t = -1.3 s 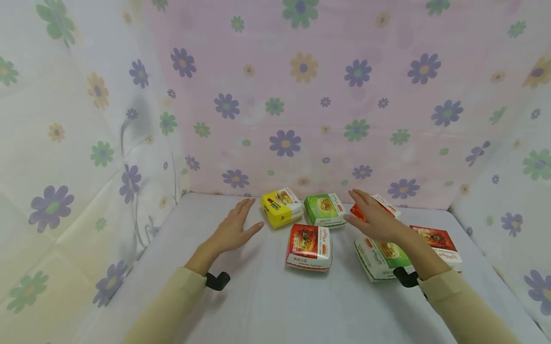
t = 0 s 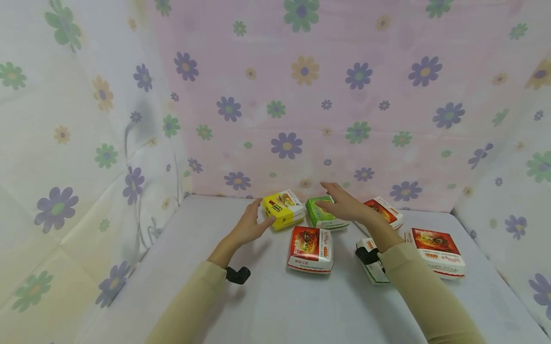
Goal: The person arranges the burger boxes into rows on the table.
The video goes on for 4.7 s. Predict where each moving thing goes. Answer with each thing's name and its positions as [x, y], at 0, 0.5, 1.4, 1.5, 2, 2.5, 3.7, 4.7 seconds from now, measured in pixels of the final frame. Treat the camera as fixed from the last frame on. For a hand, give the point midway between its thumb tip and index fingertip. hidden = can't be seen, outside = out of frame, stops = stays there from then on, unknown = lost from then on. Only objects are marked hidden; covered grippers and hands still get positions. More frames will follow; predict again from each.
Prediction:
right hand: [312, 192] [303, 188] [289, 189] [287, 189] [284, 194] [285, 197] [289, 212] [286, 204]

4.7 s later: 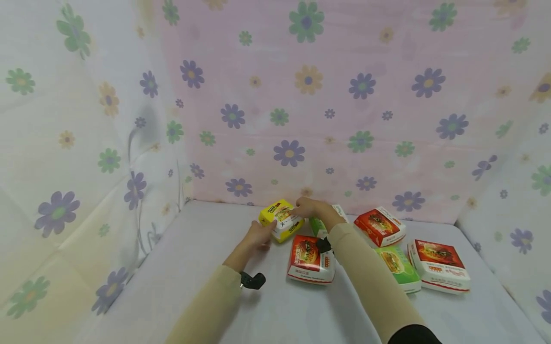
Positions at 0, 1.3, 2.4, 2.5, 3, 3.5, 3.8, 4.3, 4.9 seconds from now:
yellow burger box: [282, 220] [280, 219] [275, 213] [274, 212] [265, 211] stops
left hand: [260, 223] [259, 217] [255, 210] [252, 209] [245, 207] [243, 209] [243, 211] [242, 211] [237, 213]
right hand: [287, 211] [285, 220] [277, 218] [275, 217] [267, 215] [266, 217] [266, 219] [267, 219] [279, 216]

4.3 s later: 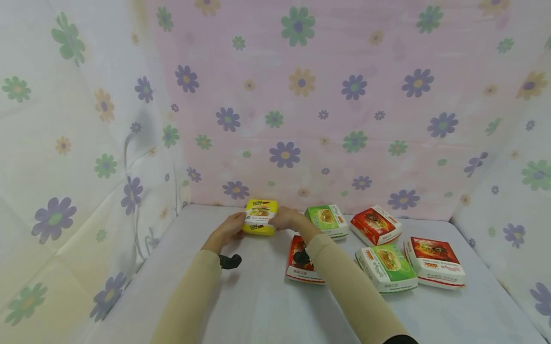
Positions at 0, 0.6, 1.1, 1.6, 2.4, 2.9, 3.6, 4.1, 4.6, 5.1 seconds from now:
left hand: [239, 213] [235, 216] [236, 220] [248, 227] [276, 242] [284, 248] [288, 256] [285, 253] [284, 247] [279, 244]
right hand: [265, 220] [276, 217] [298, 222] [312, 231] [317, 239] [317, 240] [316, 242] [315, 250] [319, 262] [317, 245]

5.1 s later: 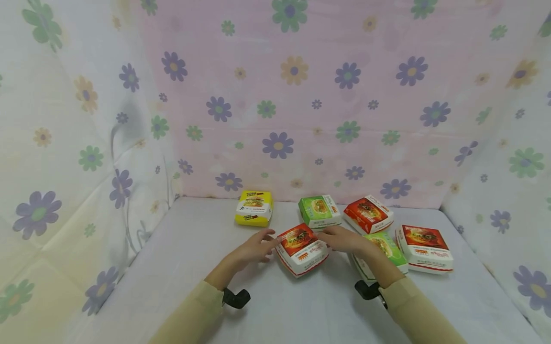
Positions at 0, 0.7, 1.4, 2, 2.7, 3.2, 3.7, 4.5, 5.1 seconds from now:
red and white burger box: [301, 249] [301, 250] [300, 250] [296, 251] [296, 252] [290, 250] [278, 250] [255, 252] [243, 254]
left hand: [273, 236] [276, 243] [274, 239] [275, 237] [275, 240] [270, 238] [259, 238] [235, 242] [225, 242]
right hand: [310, 236] [304, 237] [306, 244] [308, 254] [306, 254] [300, 251] [289, 250] [266, 254] [256, 255]

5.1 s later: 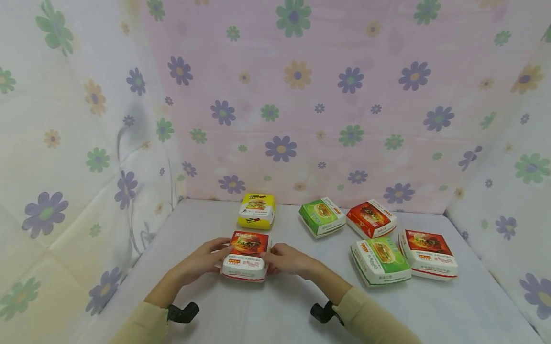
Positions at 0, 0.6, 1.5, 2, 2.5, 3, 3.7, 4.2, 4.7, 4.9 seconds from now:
left hand: [227, 244] [221, 245] [219, 245] [216, 236] [236, 228] [263, 225] [290, 221] [301, 220] stops
right hand: [258, 257] [251, 258] [251, 262] [266, 256] [288, 245] [307, 235] [331, 214] [334, 198] [330, 196] [328, 197]

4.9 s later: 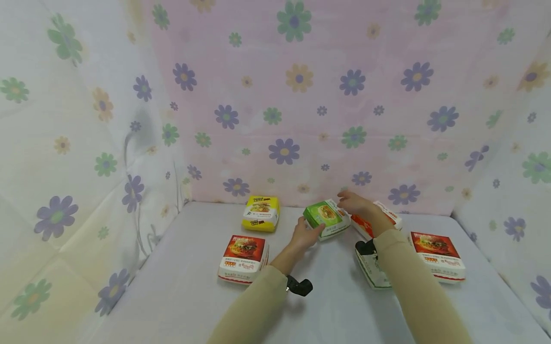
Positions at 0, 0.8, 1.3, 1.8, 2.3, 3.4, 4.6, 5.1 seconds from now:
green and white burger box: [327, 218] [327, 218] [326, 218] [323, 219] [324, 219] [321, 219] [320, 221] [315, 217]
left hand: [308, 220] [309, 222] [307, 222] [301, 219] [298, 216] [302, 227] [298, 218] [293, 214]
right hand: [332, 199] [330, 204] [330, 206] [330, 212] [331, 214] [326, 209] [325, 223] [321, 219]

